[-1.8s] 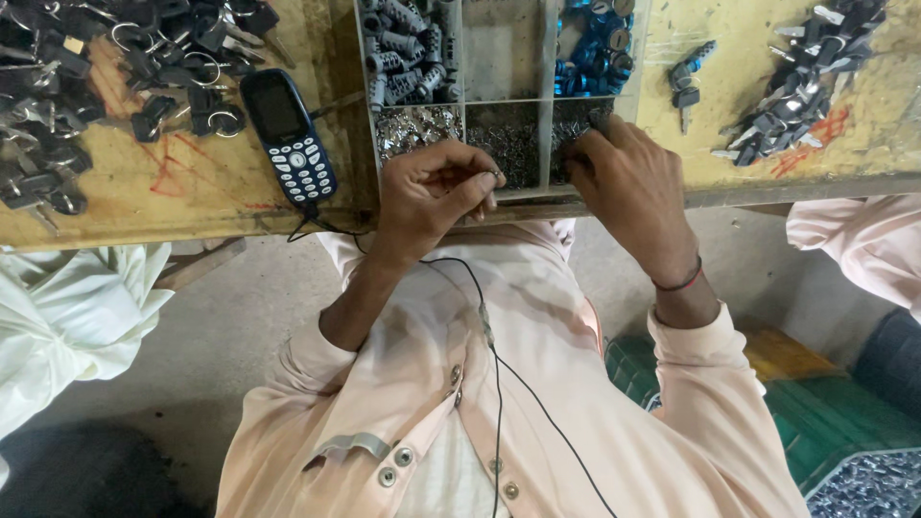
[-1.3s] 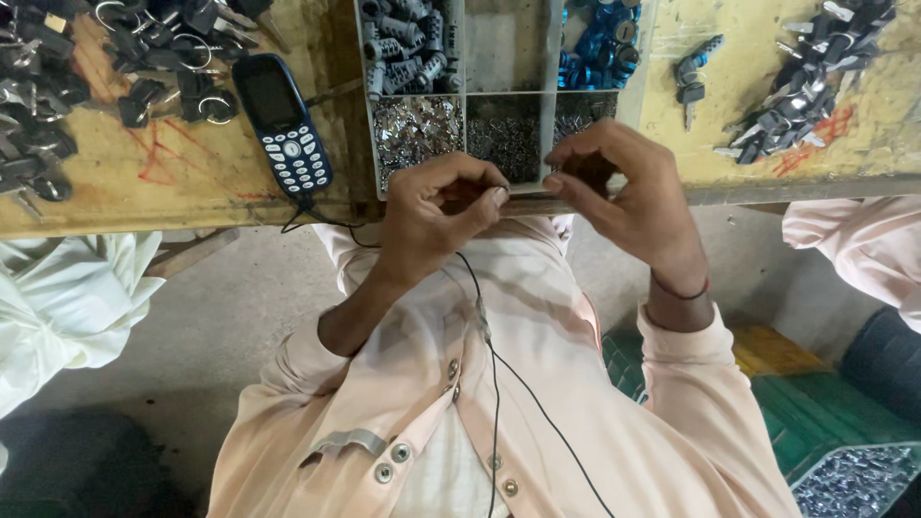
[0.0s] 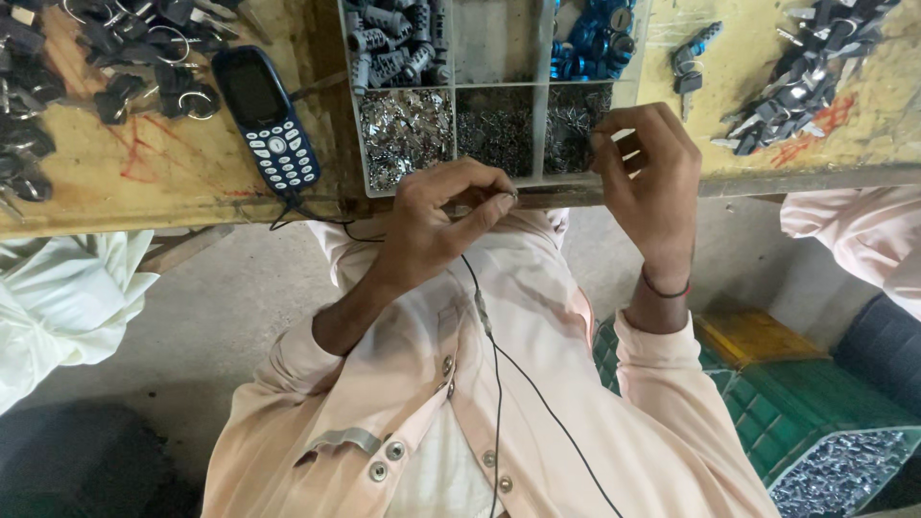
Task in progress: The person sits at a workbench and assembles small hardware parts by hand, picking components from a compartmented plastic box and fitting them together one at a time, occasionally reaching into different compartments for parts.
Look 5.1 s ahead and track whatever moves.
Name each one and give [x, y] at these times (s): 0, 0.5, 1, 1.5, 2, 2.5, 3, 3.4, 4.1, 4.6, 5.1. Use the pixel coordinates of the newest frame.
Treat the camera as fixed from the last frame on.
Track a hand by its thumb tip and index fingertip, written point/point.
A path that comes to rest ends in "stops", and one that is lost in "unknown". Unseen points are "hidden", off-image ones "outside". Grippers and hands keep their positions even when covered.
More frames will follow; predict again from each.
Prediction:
small silver lock plate: [514, 197] [547, 192] [586, 184] [599, 175] [573, 164] [512, 197] [475, 161] hidden hidden hidden hidden
grey lock cylinder: hidden hidden hidden hidden hidden hidden [490, 150] [491, 182] [491, 184] [498, 176] [508, 192]
blue lock cap: hidden hidden hidden hidden hidden hidden hidden hidden hidden [567, 127] [522, 196]
left hand: [504, 202]/[504, 191] [530, 199]/[541, 187] [574, 190]/[575, 177] [588, 180]/[591, 170] [575, 171]/[580, 157] [500, 202]/[507, 193] [469, 169]/[472, 167] [483, 197]/[474, 197] [489, 195]/[488, 174] [496, 196]/[497, 186] [493, 220]/[496, 202]
right hand: [597, 140]/[601, 132] [557, 195]/[564, 186] [595, 186]/[599, 177] [607, 181]/[620, 167] [598, 171]/[595, 162] [481, 52]/[485, 32] [506, 158]/[490, 131] [517, 177]/[494, 163] [577, 97]/[581, 71] [577, 135]/[567, 116] [532, 198]/[530, 184]

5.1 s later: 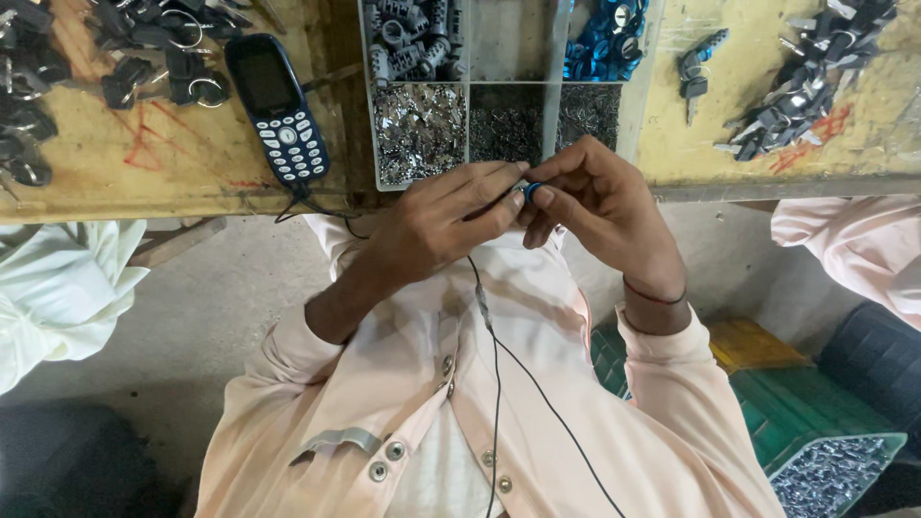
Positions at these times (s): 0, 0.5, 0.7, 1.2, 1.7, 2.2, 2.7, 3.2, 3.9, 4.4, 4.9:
black keys on ring with lock cylinder: [695, 70] [695, 70] [695, 70] [540, 168] [539, 198] hidden hidden hidden hidden hidden hidden
small silver lock plate: hidden hidden hidden hidden hidden hidden hidden [440, 163] [497, 157] [511, 155] [514, 167]
left hand: [504, 216]/[508, 198] [518, 208]/[525, 178] [522, 201]/[531, 177] [513, 202]/[517, 175] [519, 223]/[515, 201] [430, 147]/[416, 142] [417, 157]/[407, 147] [437, 161]/[415, 157] [477, 166]/[486, 148] [494, 170]/[502, 145] [502, 178]/[510, 161]
right hand: [543, 195]/[540, 181] [543, 202]/[540, 163] [677, 105]/[715, 80] [536, 197]/[579, 179] [519, 256]/[526, 180] [500, 152]/[507, 131] [495, 150]/[504, 136] [531, 127]/[533, 130] [545, 140]/[531, 152] [529, 148]/[507, 154] [529, 165]/[513, 172]

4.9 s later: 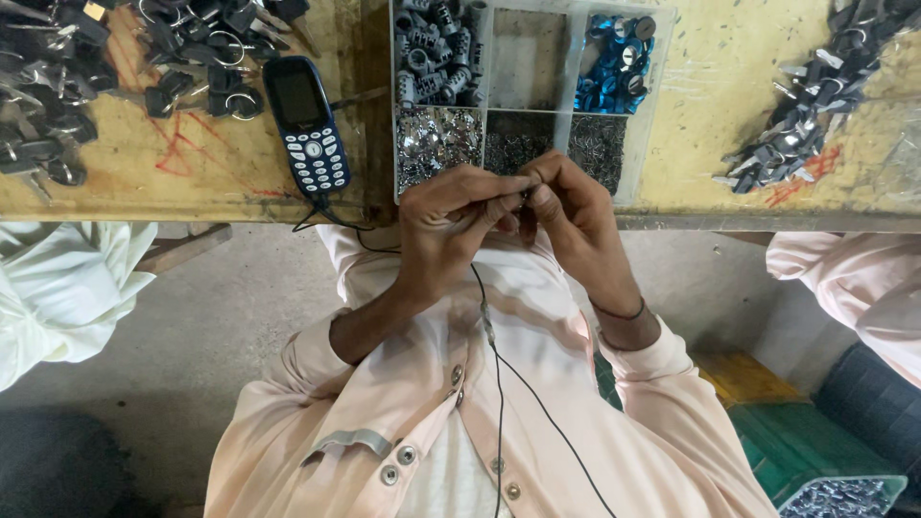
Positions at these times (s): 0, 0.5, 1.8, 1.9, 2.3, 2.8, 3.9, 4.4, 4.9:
small silver lock plate: [525, 190] [511, 208] [528, 213] [530, 218] [528, 232] [525, 239] [471, 191] [458, 215] [463, 213]
left hand: [514, 199]/[522, 184] [505, 212]/[509, 200] [520, 218]/[522, 209] [519, 221]/[525, 213] [519, 234]/[522, 224] [518, 238]/[524, 227] [462, 193]/[466, 186] [460, 208]/[454, 208] [463, 210]/[457, 207]
right hand: [539, 189]/[524, 195] [520, 201]/[520, 167] [560, 225]/[563, 217] [537, 245]/[540, 233] [536, 247]/[540, 234] [537, 236]/[538, 231] [610, 169]/[608, 159] [646, 157]/[647, 151] [641, 153]/[643, 149]

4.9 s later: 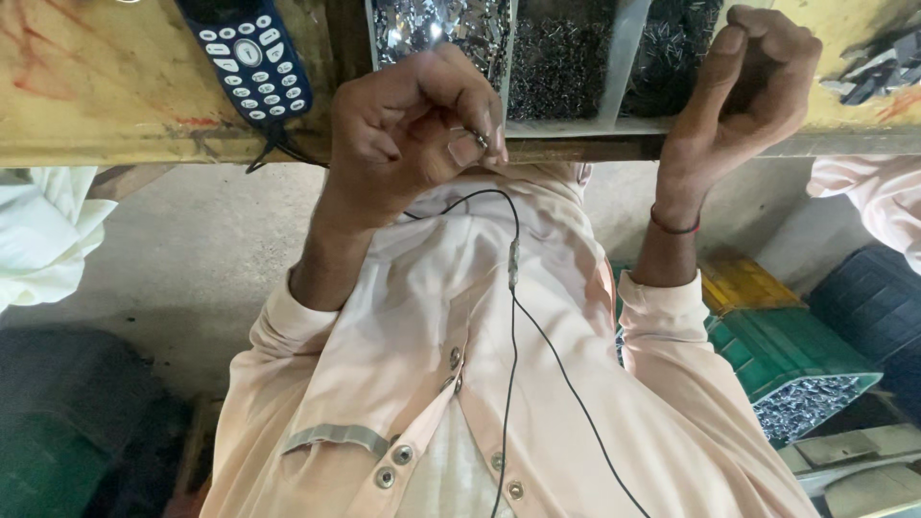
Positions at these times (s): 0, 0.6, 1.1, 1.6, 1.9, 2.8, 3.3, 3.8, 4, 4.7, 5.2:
small silver lock plate: [482, 141] [486, 136] [493, 139] [519, 120] [567, 101] [576, 100] [592, 69] [589, 78] [594, 78] [562, 84] [559, 100]
left hand: [482, 137]/[474, 132] [483, 132]/[476, 130] [485, 136]/[482, 132] [509, 126]/[506, 114] [556, 110]/[556, 95] [558, 111]/[561, 95] [578, 73]/[589, 66] [578, 80]/[587, 73] [582, 81]/[590, 80] [566, 84]/[574, 74] [555, 107]/[566, 96]
right hand: [735, 38]/[738, 30] [564, 96]/[547, 81] [565, 85]/[572, 71] [591, 78]/[603, 65] [597, 97]/[603, 90] [580, 113]/[598, 101] [597, 75]/[612, 54] [597, 73]/[620, 70] [594, 76]/[625, 71] [583, 83]/[587, 58] [565, 112]/[580, 81]

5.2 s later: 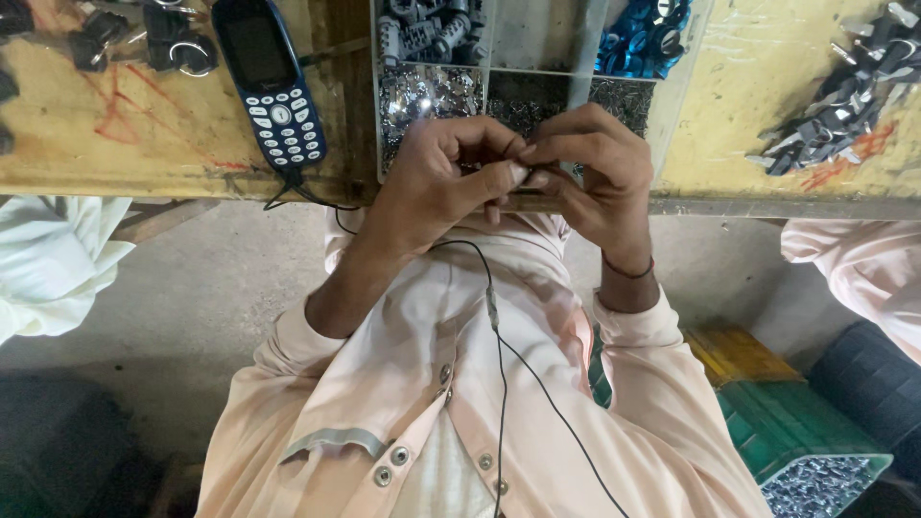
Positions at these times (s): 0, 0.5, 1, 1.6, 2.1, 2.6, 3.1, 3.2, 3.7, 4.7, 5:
small silver lock plate: [521, 165] [494, 170] [489, 188] [510, 179] hidden hidden hidden hidden hidden hidden hidden
grey lock cylinder: hidden hidden [522, 162] [525, 174] [512, 185] [506, 179] [511, 170] [514, 166] [540, 178] [502, 191] [494, 180]
blue lock cap: hidden hidden hidden hidden hidden hidden hidden hidden [565, 181] [520, 194] [510, 183]
left hand: [517, 171]/[527, 163] [481, 174]/[493, 171] [482, 186]/[488, 182] [504, 188]/[494, 186] [503, 198]/[488, 196] [507, 185]/[492, 182] [500, 182]/[503, 164] [502, 178]/[506, 162] [519, 199]/[529, 191] [512, 197]/[527, 175] [507, 189]/[520, 165]
right hand: [527, 176]/[537, 151] [467, 7]/outside [521, 173]/[516, 131] [546, 171]/[524, 148] [537, 189]/[521, 170] [537, 191]/[516, 162] [669, 3]/[684, 13] outside/[697, 5] [584, 186]/[579, 151] [786, 89]/[806, 72] outside

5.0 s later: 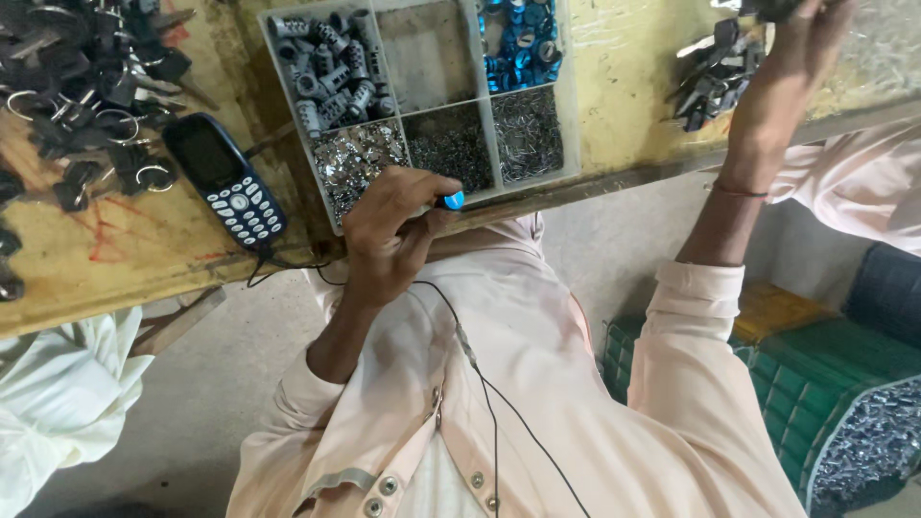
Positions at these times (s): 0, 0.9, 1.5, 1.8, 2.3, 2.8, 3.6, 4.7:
grey lock cylinder: [437, 201] hidden hidden hidden hidden hidden [456, 235] hidden
blue lock cap: [452, 200] [483, 236] [480, 214] [475, 214] [479, 232] [478, 234] [471, 232] [467, 224]
black-headed keys on ring: [777, 7] [519, 227] [505, 213] [501, 214] [518, 234] [525, 235] [605, 176] [497, 209]
left hand: [453, 206]/[453, 182] [476, 245]/[476, 216] [473, 231]/[467, 190] [467, 222]/[459, 191] [484, 250]/[479, 208] [477, 245]/[475, 211] [477, 250]/[462, 210] [474, 248]/[463, 210]
right hand: outside [516, 241]/[494, 166] [509, 219]/[483, 154] [506, 213]/[484, 157] [517, 228]/[492, 183] [516, 217]/[503, 194] [619, 170]/[600, 149] [518, 209]/[472, 166]

